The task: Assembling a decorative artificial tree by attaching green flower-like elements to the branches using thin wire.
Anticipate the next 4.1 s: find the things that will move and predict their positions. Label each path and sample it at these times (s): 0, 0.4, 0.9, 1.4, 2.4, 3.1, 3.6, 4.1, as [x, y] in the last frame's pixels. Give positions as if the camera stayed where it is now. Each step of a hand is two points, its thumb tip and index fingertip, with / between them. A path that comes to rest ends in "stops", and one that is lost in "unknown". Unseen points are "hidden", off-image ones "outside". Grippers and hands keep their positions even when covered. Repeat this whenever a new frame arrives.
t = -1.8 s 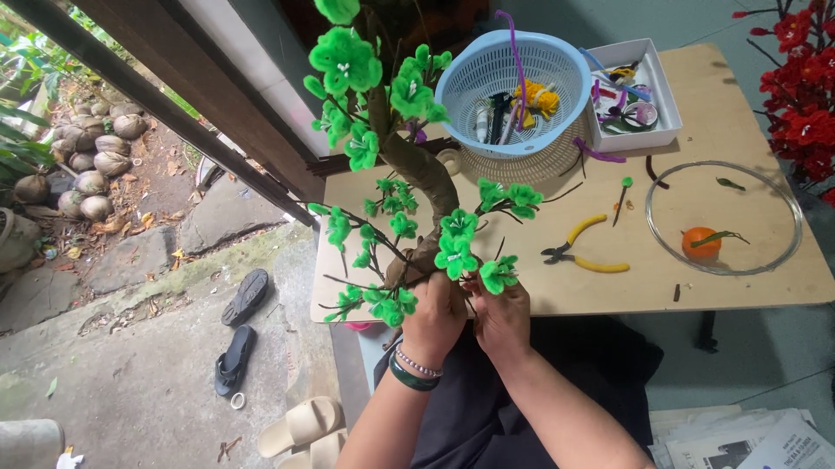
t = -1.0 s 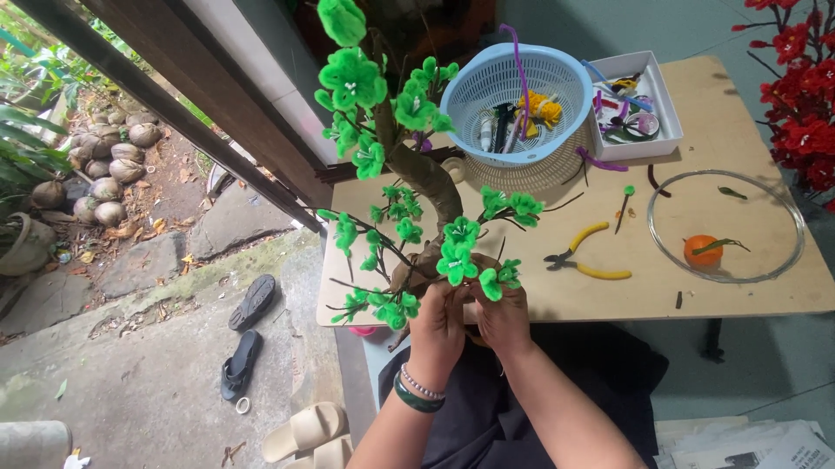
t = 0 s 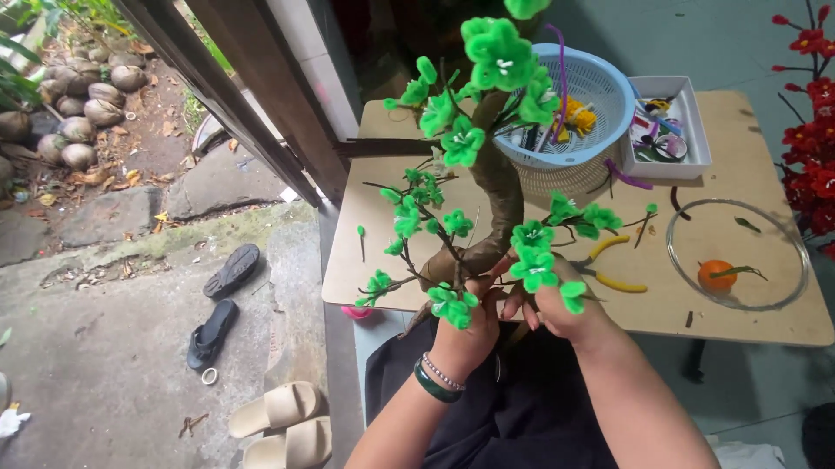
left hand: [500, 288]/[499, 278] [491, 288]/[497, 271] [489, 291]/[494, 282] [501, 303]/[480, 316] [505, 279]/[508, 263] [492, 295]/[495, 282] [481, 298]/[487, 308] [486, 295]/[485, 299]
right hand: [518, 252]/[501, 257] [526, 291]/[507, 306] [517, 313]/[519, 343] [534, 240]/[525, 259] [500, 338]/[493, 329] [505, 329]/[492, 305] [577, 244]/[511, 261] [525, 288]/[528, 264]

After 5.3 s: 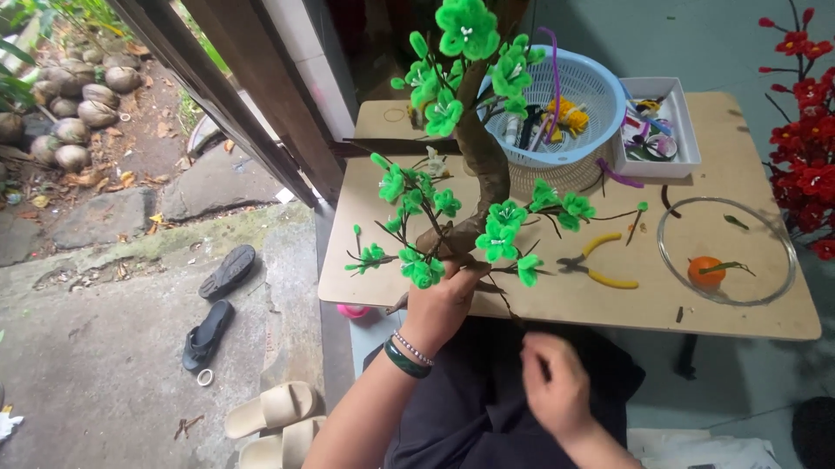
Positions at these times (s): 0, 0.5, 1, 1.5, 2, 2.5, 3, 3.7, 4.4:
roll of brown floral tape: hidden hidden [535, 448] [484, 435] [489, 426] [513, 440] [489, 447] [492, 424] [502, 410]
left hand: [472, 276]/[485, 267] [498, 349]/[504, 328] [483, 360]/[508, 387] [488, 385]/[504, 414] [468, 458]/[484, 428] [498, 436]/[503, 420] [479, 435]/[481, 423] [496, 438]/[483, 424] [506, 448]/[508, 428]
right hand: [519, 361]/[522, 348] [517, 330]/[522, 326] [530, 353]/[522, 346] [496, 359]/[481, 340] [504, 449]/[498, 444] [537, 442]/[518, 450] [499, 454]/[478, 417] [501, 410]/[491, 397] [500, 397]/[493, 385]

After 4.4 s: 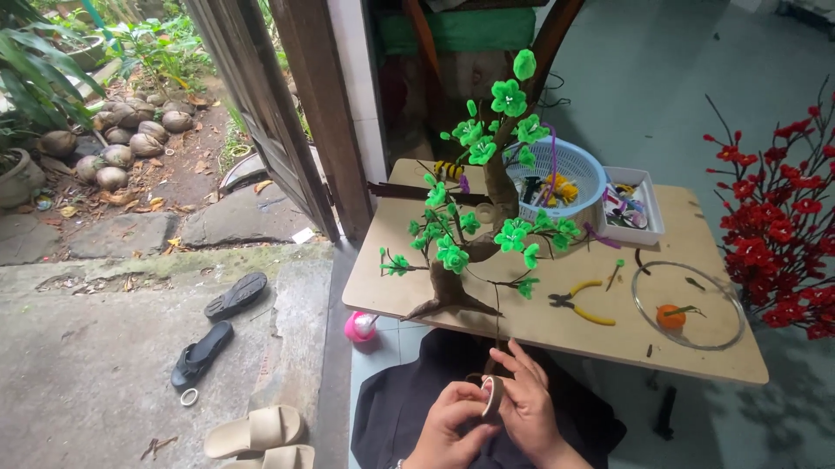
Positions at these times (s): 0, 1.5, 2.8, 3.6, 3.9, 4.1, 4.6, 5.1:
roll of brown floral tape: [491, 396] [451, 371] [468, 432] outside [518, 455] [533, 457] [532, 420] [490, 430]
left hand: [491, 432]/[494, 414] [422, 359]/[442, 359] [459, 414]/[479, 422] [482, 383]/[487, 364] [494, 334]/[495, 340] [470, 318]/[468, 325] [526, 435]/[525, 402] [486, 429]/[487, 433]
right hand: [488, 392]/[483, 383] [490, 387]/[478, 369] [511, 429]/[502, 420] [505, 466]/[509, 464] [517, 463]/[510, 436] [545, 464]/[540, 433] [539, 437]/[557, 392] [518, 444]/[504, 443]

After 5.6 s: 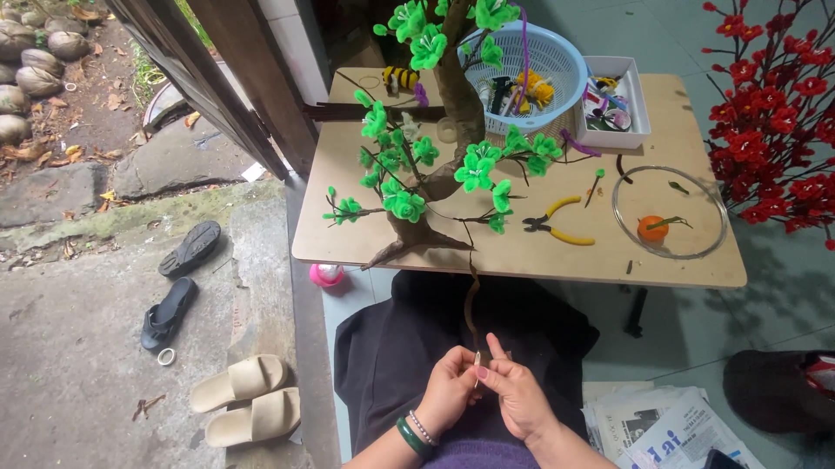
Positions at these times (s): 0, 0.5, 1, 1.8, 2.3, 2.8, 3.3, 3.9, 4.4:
roll of brown floral tape: [476, 369] [485, 374] [492, 365] [494, 363] [489, 362] [486, 362] [473, 345] [477, 316] [482, 317]
left hand: [480, 370]/[479, 368] [475, 376]/[485, 365] [497, 397]/[491, 345] [497, 393]/[488, 342] [494, 394]/[487, 339] [488, 381]/[497, 353] [478, 367]/[473, 329] [475, 352]/[467, 299] [467, 326]/[473, 317]
right hand: [480, 373]/[483, 388] [481, 384]/[478, 389] [487, 389]/[479, 382] [488, 390]/[488, 385] [483, 393]/[478, 382] [483, 368]/[482, 371] [474, 357]/[478, 361] [470, 340]/[478, 342] [477, 342]/[481, 319]

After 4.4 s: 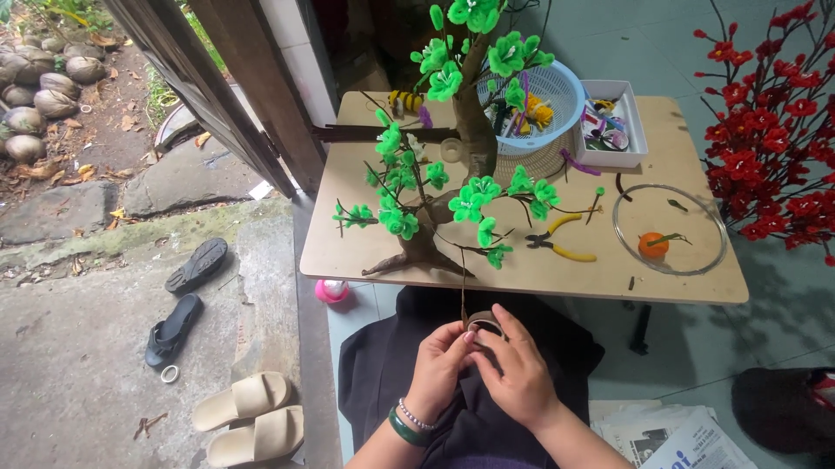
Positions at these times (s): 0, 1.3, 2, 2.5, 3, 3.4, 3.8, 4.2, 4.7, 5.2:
roll of brown floral tape: [484, 328] [464, 323] [441, 347] [462, 335] [442, 347] [449, 352] [456, 332] [459, 336] [442, 344] [437, 351]
left hand: [469, 337]/[476, 329] [459, 352]/[448, 338] [448, 346]/[461, 353] [463, 363]/[452, 352] [445, 342]/[444, 335] [455, 354]/[463, 354] [460, 355]/[449, 338] [456, 349]/[456, 346] [433, 347]/[434, 352] [429, 347]/[427, 356]
right hand: [480, 354]/[484, 330] [454, 330]/[455, 346] [466, 345]/[435, 335] [452, 333]/[464, 351] [489, 333]/[478, 326] [469, 346]/[434, 333] [453, 335]/[459, 351] [478, 308]/[473, 299] [465, 258]/[465, 254] [467, 256]/[466, 254]

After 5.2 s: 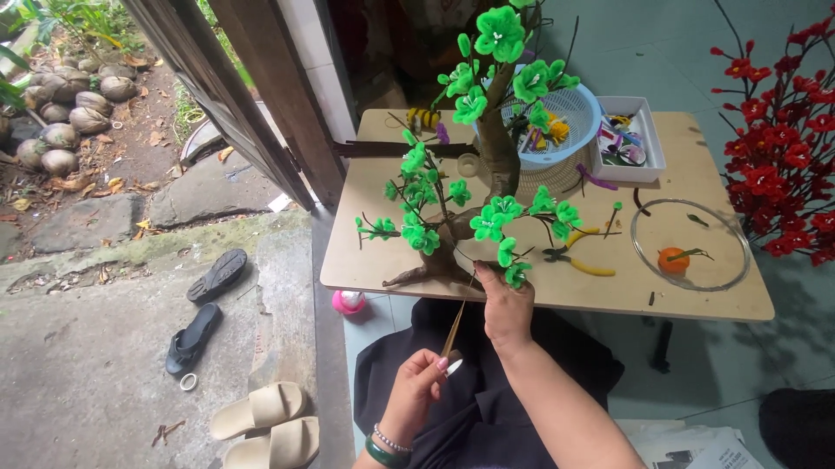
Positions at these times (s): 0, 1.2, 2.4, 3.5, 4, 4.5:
roll of brown floral tape: [450, 363] [454, 341] [457, 369] [463, 348] [453, 352] [431, 341]
left hand: [442, 360]/[440, 369] [455, 354]/[465, 353] [438, 364]/[445, 369] [463, 374]/[459, 353] [461, 383]/[453, 366] [413, 356]/[429, 360]
right hand: [481, 269]/[480, 267] [453, 331]/[447, 329] [472, 348]/[446, 332] [460, 347]/[460, 314] [466, 327]/[465, 330] [470, 325]/[472, 327]

